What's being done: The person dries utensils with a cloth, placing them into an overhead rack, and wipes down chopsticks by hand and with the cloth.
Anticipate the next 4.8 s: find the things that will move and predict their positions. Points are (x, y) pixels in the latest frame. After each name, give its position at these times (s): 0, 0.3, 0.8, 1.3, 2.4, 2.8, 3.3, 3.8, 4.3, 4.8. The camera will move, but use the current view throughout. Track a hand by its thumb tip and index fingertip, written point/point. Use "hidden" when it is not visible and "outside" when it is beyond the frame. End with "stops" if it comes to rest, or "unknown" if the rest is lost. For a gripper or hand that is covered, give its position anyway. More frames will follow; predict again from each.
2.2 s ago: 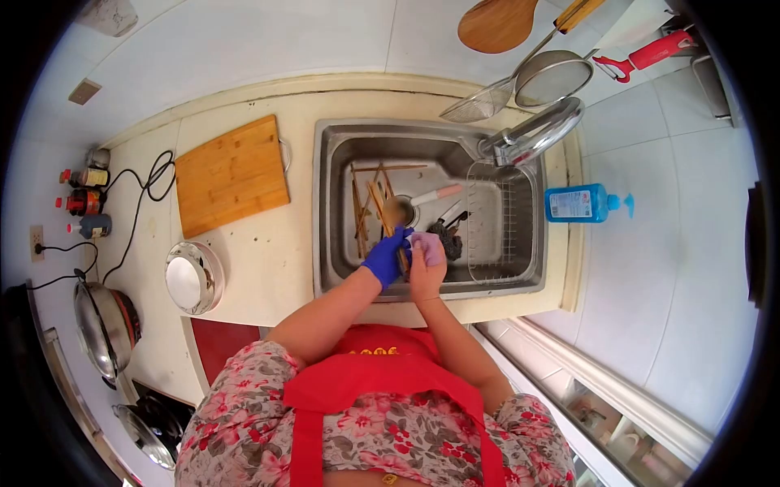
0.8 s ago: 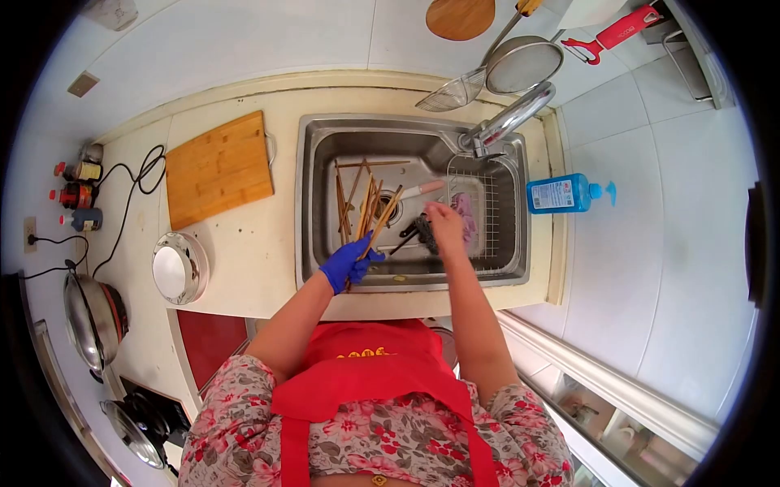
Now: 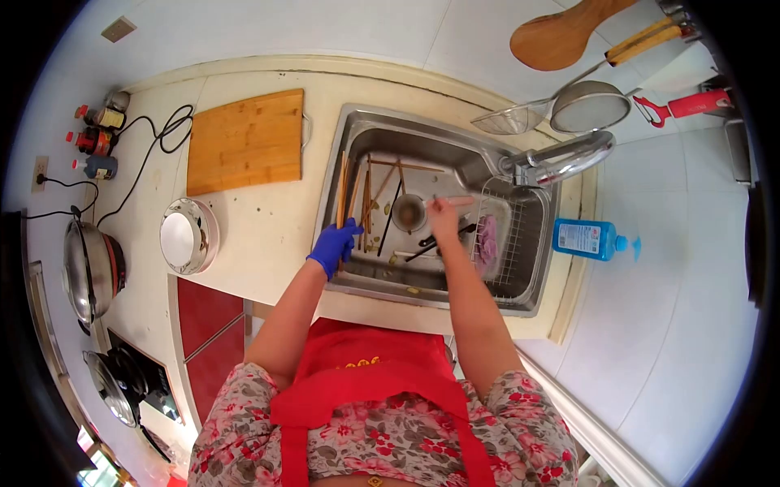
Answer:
large bundle of wooden chopsticks: (345, 207) (341, 210) (339, 205) (352, 206) (369, 203) (370, 200) (375, 217) (358, 214) (351, 212) (351, 209)
small bunch of wooden chopsticks: hidden hidden (380, 189) (400, 184) (400, 220) (402, 237) (404, 256) (418, 227) (437, 227) (440, 228)
left hand: (359, 223)/(359, 226) (361, 228)/(356, 229) (355, 222)/(354, 225) (364, 221)/(366, 221) (392, 209)/(391, 213) (396, 209)/(392, 219) (400, 226)/(395, 237) (387, 224)/(384, 236) (366, 229)/(368, 231) (364, 228)/(365, 229)
right hand: (430, 202)/(432, 206) (403, 239)/(408, 241) (363, 216)/(371, 221) (404, 212)/(411, 210) (411, 233)/(409, 210) (440, 215)/(432, 210) (420, 275)/(404, 256) (422, 248)/(419, 245) (430, 247)/(428, 248) (430, 251)/(430, 252)

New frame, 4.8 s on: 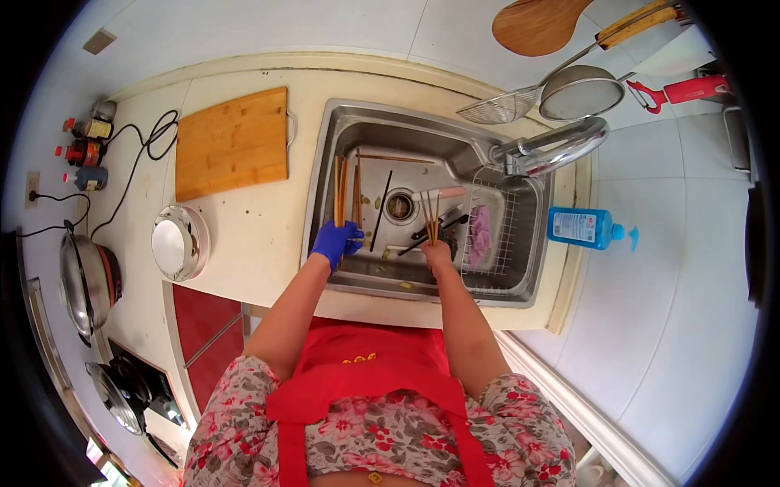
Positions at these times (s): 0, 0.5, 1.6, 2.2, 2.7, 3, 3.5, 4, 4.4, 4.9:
large bundle of wooden chopsticks: (339, 207) (334, 205) (330, 204) (335, 202) (343, 209) (352, 211) (364, 220) (340, 217) (339, 214) (328, 206)
small bunch of wooden chopsticks: (431, 220) (394, 205) (441, 215) (410, 202) (403, 197) (408, 208) stops
left hand: (353, 225)/(354, 226) (343, 226)/(345, 226) (341, 223)/(343, 224) (344, 216)/(353, 218) (349, 215)/(364, 219) (357, 214)/(373, 217) (365, 226)/(384, 232) (350, 237)/(358, 235) (345, 234)/(354, 232) (334, 228)/(341, 226)
right hand: (423, 245)/(423, 245) (387, 231)/(390, 233) (430, 240)/(440, 247) (402, 224)/(405, 224) (391, 209)/(393, 209) (364, 203)/(360, 214) (371, 215)/(370, 220) (378, 234)/(374, 237) (421, 248)/(418, 250) (374, 240)/(378, 239)

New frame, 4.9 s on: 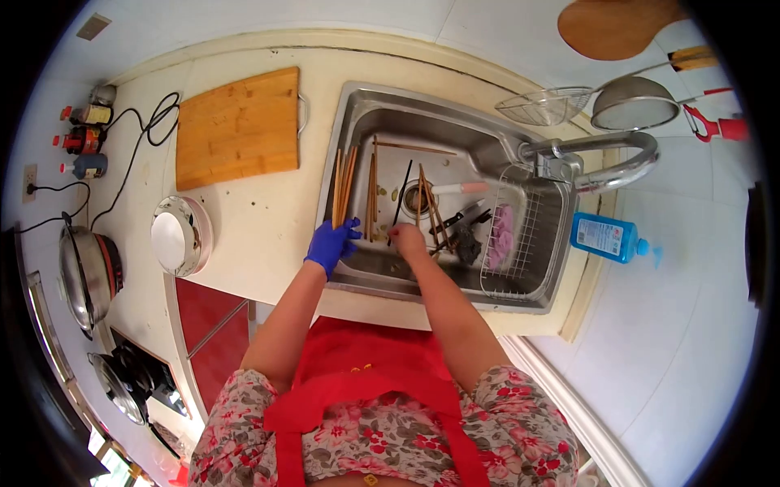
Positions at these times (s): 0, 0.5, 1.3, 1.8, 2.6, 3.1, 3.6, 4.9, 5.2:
large bundle of wooden chopsticks: (342, 201) (335, 198) (340, 191) (364, 193) (360, 202) (350, 196) (381, 204) (346, 199) (361, 181)
small bunch of wooden chopsticks: (429, 205) (429, 205) (429, 205) (429, 205) (434, 196) (419, 194) (399, 200) hidden (426, 175)
black chopstick: (401, 198) (401, 198) (401, 198) (401, 198) (401, 198) (413, 180) (405, 205) (360, 156) (391, 167)
left hand: (349, 225)/(356, 223) (341, 226)/(347, 224) (347, 212)/(352, 221) (378, 210)/(372, 225) (374, 221)/(373, 235) (367, 215)/(362, 228) (392, 226)/(383, 237) (359, 228)/(364, 225) (370, 211)/(363, 208)
right hand: (390, 235)/(393, 234) (381, 224)/(384, 227) (365, 222)/(373, 227) (371, 239)/(370, 244) (430, 223)/(437, 222) (400, 215)/(406, 219) (390, 226)/(389, 234) (404, 138)/(408, 151) (409, 181)/(411, 182)

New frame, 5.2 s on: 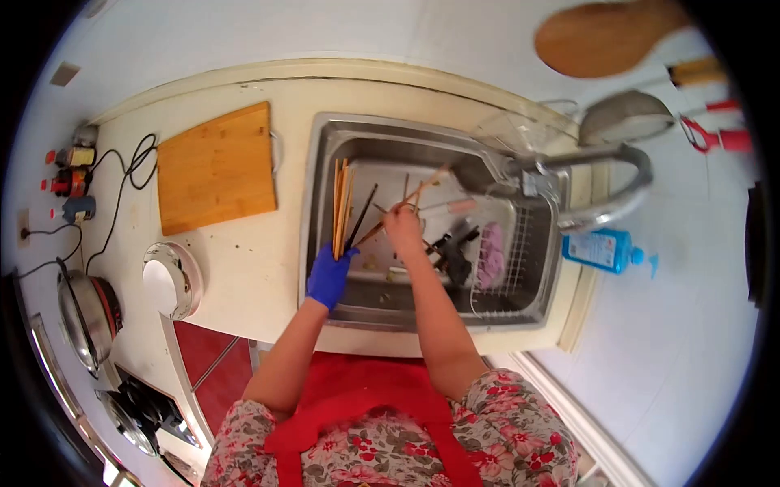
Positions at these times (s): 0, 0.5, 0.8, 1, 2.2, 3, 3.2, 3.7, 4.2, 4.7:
large bundle of wooden chopsticks: (341, 219) (339, 205) (347, 209) (334, 213) (342, 231) (375, 237) (382, 244) (407, 260) (423, 289) (419, 294)
small bunch of wooden chopsticks: (408, 205) (407, 221) (407, 221) (407, 217) (399, 206) (456, 246) (482, 256) (456, 248) (449, 231) (453, 227)
black chopstick: (361, 219) (351, 199) (354, 204) (341, 203) (351, 212) (385, 246) (392, 255) (406, 276) (421, 299) (440, 327)
left hand: (352, 250)/(346, 246) (363, 236)/(356, 232) (360, 243)/(358, 235) (353, 247)/(351, 240) (361, 247)/(359, 243) (392, 243)/(391, 238) (400, 243)/(400, 239) (422, 281)/(421, 270) (436, 320)/(441, 302) (430, 327)/(438, 303)
right hand: (390, 214)/(393, 214) (429, 246)/(428, 244) (417, 242)/(420, 244) (403, 246)/(412, 252) (409, 233)/(412, 232) (443, 284)/(440, 291) (457, 295)/(450, 300) (456, 292)/(447, 289) (433, 278)/(431, 274) (436, 274)/(436, 275)

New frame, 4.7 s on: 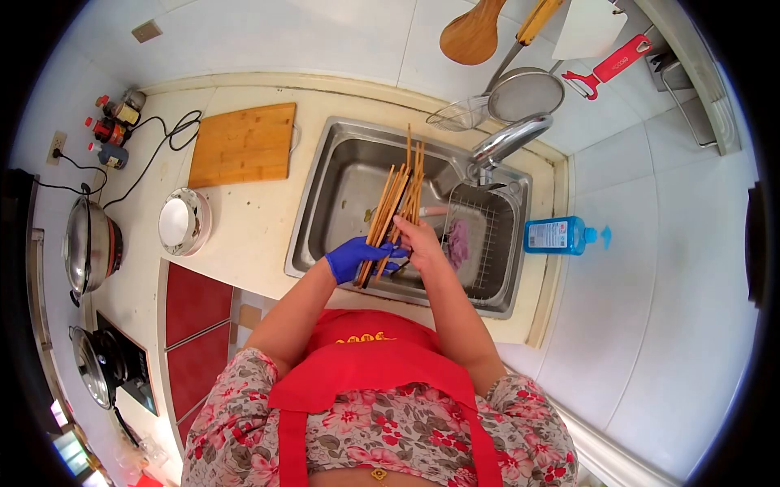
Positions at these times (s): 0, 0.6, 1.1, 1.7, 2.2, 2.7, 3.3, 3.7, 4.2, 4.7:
large bundle of wooden chopsticks: (381, 225) (383, 216) (384, 214) (390, 225) (390, 226) (364, 203) (364, 219) (387, 241) (402, 380) (410, 393)
small bunch of wooden chopsticks: (413, 185) (415, 181) (427, 185) (431, 183) (427, 179) (423, 202) (393, 255) (407, 299) (405, 391) (382, 411)
black chopstick: (389, 222) (390, 217) (396, 211) (398, 230) (397, 229) (369, 204) hidden hidden hidden hidden
left hand: (387, 249)/(397, 242) (389, 228)/(401, 230) (390, 236)/(398, 232) (395, 247)/(401, 244) (392, 246)/(398, 244) (374, 223)/(377, 220) (373, 239)/(372, 241) (381, 257)/(379, 258) (382, 386)/(380, 385) (394, 398)/(390, 395)
right hand: (397, 216)/(398, 221) (400, 208)/(403, 213) (415, 196)/(414, 201) (411, 202)/(410, 207) (414, 202)/(408, 209) (424, 229)/(407, 233) (381, 283)/(374, 278) (380, 325)/(376, 319) (383, 398)/(383, 394) (361, 420)/(359, 416)

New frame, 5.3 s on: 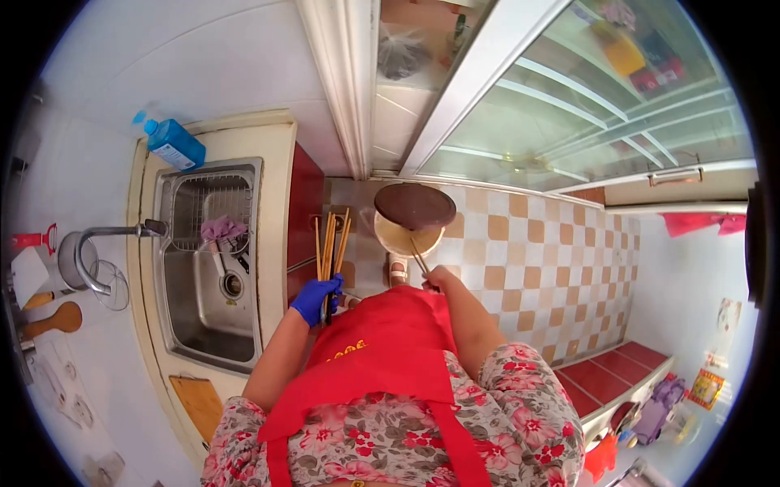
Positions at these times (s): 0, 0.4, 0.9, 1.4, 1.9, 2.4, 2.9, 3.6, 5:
large bundle of wooden chopsticks: (329, 258) (270, 280) (200, 337) (198, 335) (200, 338) (189, 313) (184, 321) (186, 335) (169, 305)
black chopstick: hidden hidden hidden hidden hidden (187, 307) (183, 313) (182, 325) hidden
black chopstick: (212, 292) (212, 292) (212, 292) (220, 286) (227, 281) (184, 309) (184, 316) (179, 327) hidden
left hand: (338, 280)/(343, 280) (282, 295)/(286, 292) (210, 339)/(213, 333) (204, 332)/(207, 329) (204, 331)/(208, 329) (196, 308)/(201, 306) (189, 313)/(190, 311) (190, 326)/(192, 324) (174, 294)/(174, 289)
right hand: (421, 277)/(426, 286) (406, 283)/(412, 283) (240, 310)/(248, 307) (257, 276)/(262, 271) (234, 288)/(235, 285) (209, 315)/(206, 311) (216, 265)/(218, 267) (221, 277)/(221, 275) (153, 300)/(152, 293)

